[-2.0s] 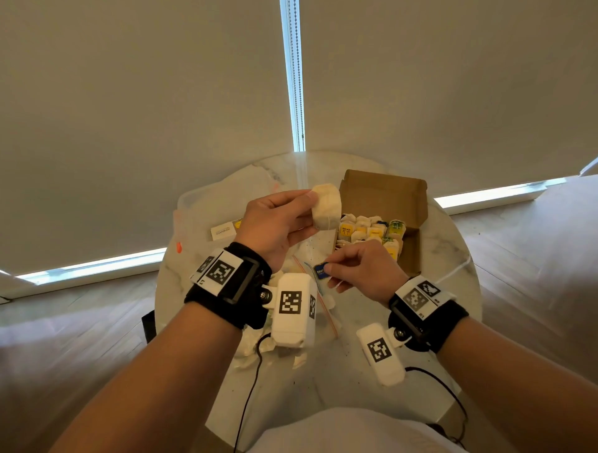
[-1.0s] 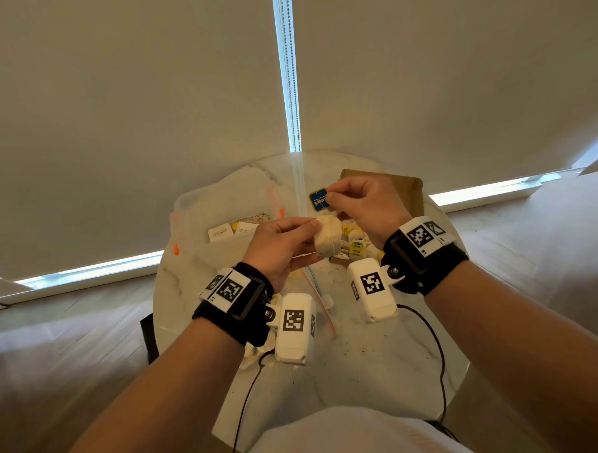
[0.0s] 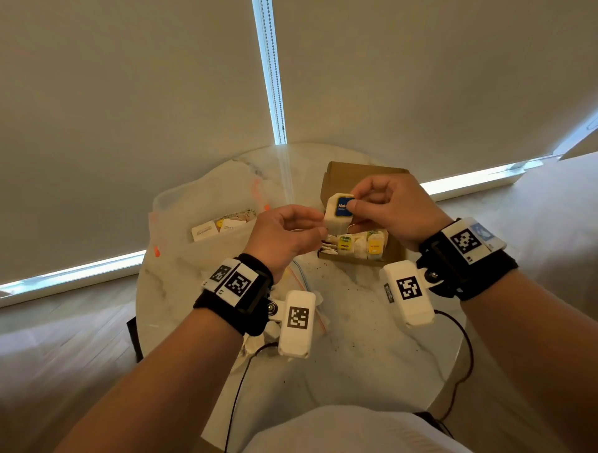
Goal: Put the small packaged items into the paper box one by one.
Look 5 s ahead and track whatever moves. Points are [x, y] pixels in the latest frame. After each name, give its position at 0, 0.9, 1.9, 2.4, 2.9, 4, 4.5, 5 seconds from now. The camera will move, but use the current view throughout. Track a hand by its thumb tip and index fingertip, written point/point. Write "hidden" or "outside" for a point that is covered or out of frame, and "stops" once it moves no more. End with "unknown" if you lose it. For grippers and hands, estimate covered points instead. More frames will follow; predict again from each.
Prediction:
tea bag with blue tag: [338, 213] [373, 245] stops
clear zip bag of tea bags: [280, 299] [280, 299] [286, 307] [252, 311] [265, 311] [265, 302] [279, 303] [282, 302]
left hand: [326, 233]/[322, 218] [301, 233]/[309, 230] [286, 271]/[291, 265] [223, 292]/[200, 279] [221, 292]/[223, 291] [254, 262]/[263, 247] [287, 287]/[281, 286] [281, 290]/[287, 270]
right hand: [348, 206]/[349, 202] [376, 246]/[375, 244] [330, 263]/[329, 265] [286, 268]/[289, 272] [318, 275]/[319, 278] [309, 284]/[303, 278] [326, 284]/[316, 281] [320, 321]/[292, 279]

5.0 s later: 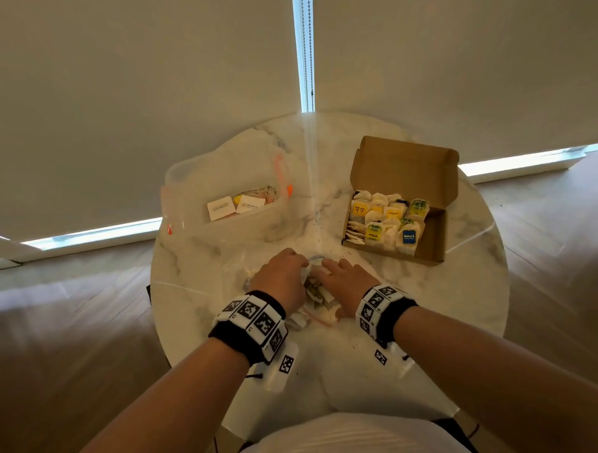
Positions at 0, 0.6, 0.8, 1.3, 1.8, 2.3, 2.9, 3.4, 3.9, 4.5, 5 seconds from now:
bunch of tea bags: hidden [330, 281] [350, 276] [335, 281] [316, 259] [304, 259] [313, 260] [304, 251] [304, 251] [297, 253] [288, 255]
tea bag with yellow tag: hidden hidden hidden hidden hidden hidden [340, 226] [327, 267] [327, 262] [369, 207] [383, 217]
left hand: [300, 282]/[308, 259] [301, 276]/[305, 258] [305, 280]/[305, 260] [361, 310]/[358, 261] [312, 248]/[324, 233] [291, 234]/[323, 231] [299, 245]/[320, 237] [304, 246]/[316, 229] [298, 243]/[315, 231] [291, 241]/[299, 238] [295, 247]/[292, 240]
right hand: [340, 316]/[312, 267] [334, 292]/[334, 292] [345, 287]/[342, 283] [335, 303]/[326, 295] [336, 275]/[337, 223] [312, 286]/[300, 268] [361, 214]/[351, 195] [340, 254]/[337, 242] [337, 242]/[334, 238] [390, 192]/[382, 177] [398, 194]/[391, 186]

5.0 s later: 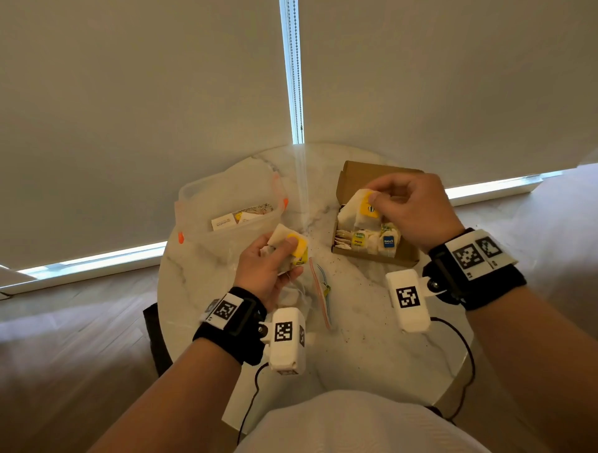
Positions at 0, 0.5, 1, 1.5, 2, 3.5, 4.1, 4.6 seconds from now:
bunch of tea bags: [289, 247] [319, 253] [322, 237] [321, 233] [321, 235] [310, 236] [310, 232] [306, 229]
tea bag with yellow tag: [361, 210] [343, 226] [413, 206] [409, 224] [406, 223] hidden hidden hidden
tea bag with yellow tag: hidden hidden hidden hidden hidden [328, 204] [331, 236] [346, 230]
left hand: [295, 239]/[292, 235] [330, 246]/[336, 230] [329, 234]/[333, 219] [328, 231]/[333, 217] [326, 232]/[332, 219] [293, 228]/[305, 217] [303, 227]/[310, 220] [309, 234]/[308, 214]
right hand: [370, 192]/[365, 186] [342, 212]/[348, 211] [412, 196]/[415, 197] [411, 217]/[416, 220] [409, 213]/[413, 218] [337, 201]/[335, 194] [335, 233]/[336, 228] [350, 221]/[350, 223]

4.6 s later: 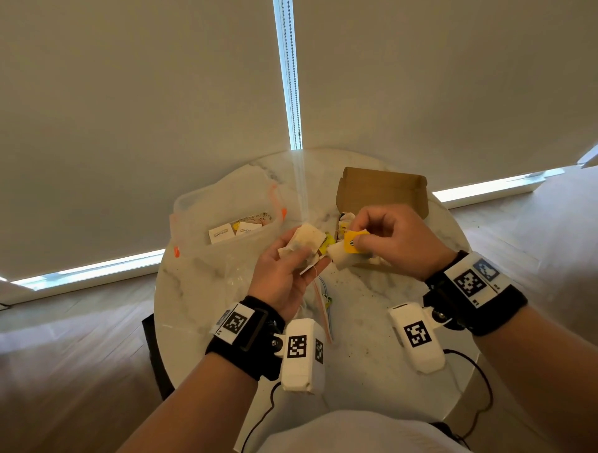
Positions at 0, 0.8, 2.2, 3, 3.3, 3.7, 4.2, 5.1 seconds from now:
tea bag with yellow tag: [347, 248] [338, 253] [346, 253] [334, 266] [331, 262] [332, 253] [333, 258] [411, 240]
left hand: [308, 251]/[307, 229] [305, 235]/[319, 230] [305, 234]/[319, 237] [298, 242]/[316, 241] [319, 247]/[329, 256] [318, 247]/[319, 254] [312, 240]/[316, 250] [315, 239]/[327, 240]
right hand: [351, 239]/[351, 240] [322, 260]/[314, 255] [320, 255]/[312, 250] [338, 254]/[333, 249] [334, 249]/[330, 246] [338, 242]/[323, 233] [339, 248]/[335, 244] [415, 234]/[411, 234]

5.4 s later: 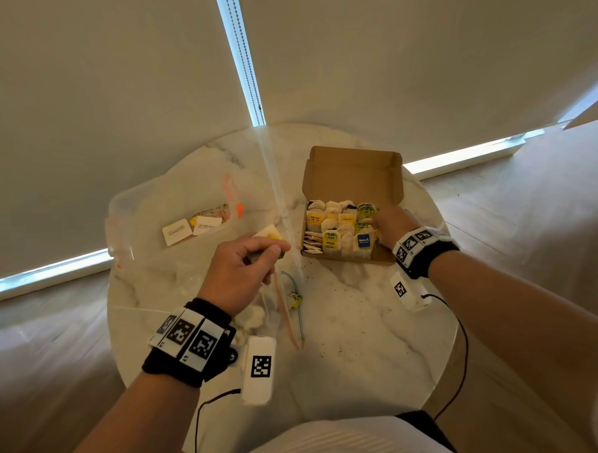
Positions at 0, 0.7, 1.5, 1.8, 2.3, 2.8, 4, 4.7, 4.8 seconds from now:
bunch of tea bags: [268, 239] [271, 234] [258, 261] [261, 267] [258, 277] [246, 275] [215, 206] [215, 194] [213, 191]
tea bag with yellow tag: [378, 234] [380, 225] [371, 267] stops
tea bag with yellow-green tag: hidden hidden [266, 254] [270, 255] [276, 251] [274, 252] [266, 231] [262, 220] [258, 218]
left hand: [275, 246]/[288, 246] [274, 244]/[289, 240] [253, 262]/[262, 245] [260, 274]/[266, 255] [260, 283]/[268, 263] [264, 271]/[268, 268] [242, 228]/[240, 225] [239, 218]/[238, 209] [237, 214]/[235, 205]
right hand: [380, 231]/[380, 233] [387, 215]/[386, 208] [273, 247]/[271, 241] [276, 246]/[279, 242] [288, 240]/[284, 238] [283, 223]/[281, 224] [271, 266]/[261, 246] [262, 289]/[250, 283] [276, 292]/[255, 284]

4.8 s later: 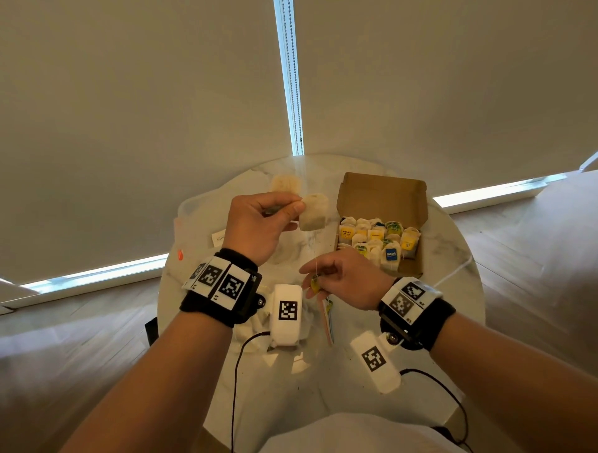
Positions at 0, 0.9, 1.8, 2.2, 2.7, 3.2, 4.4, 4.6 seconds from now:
bunch of tea bags: [286, 186] [288, 207] [290, 205] [294, 208] [281, 208] [303, 227] [299, 236] [298, 241]
tea bag with yellow-green tag: [313, 212] [319, 236] [325, 230] [322, 230] [322, 235] [313, 227] [309, 233] [310, 237]
left hand: [300, 205]/[301, 197] [309, 229]/[312, 220] [313, 221]/[314, 217] [315, 216]/[317, 217] [281, 216]/[282, 192] [307, 222]/[321, 211] [316, 245]/[328, 226] [297, 216]/[325, 232]
right hand: [321, 278]/[302, 271] [322, 198]/[321, 200] [329, 221]/[328, 223] [320, 227]/[317, 225] [327, 226]/[326, 218] [311, 217]/[318, 203] [313, 227]/[305, 220] [317, 223]/[307, 212]

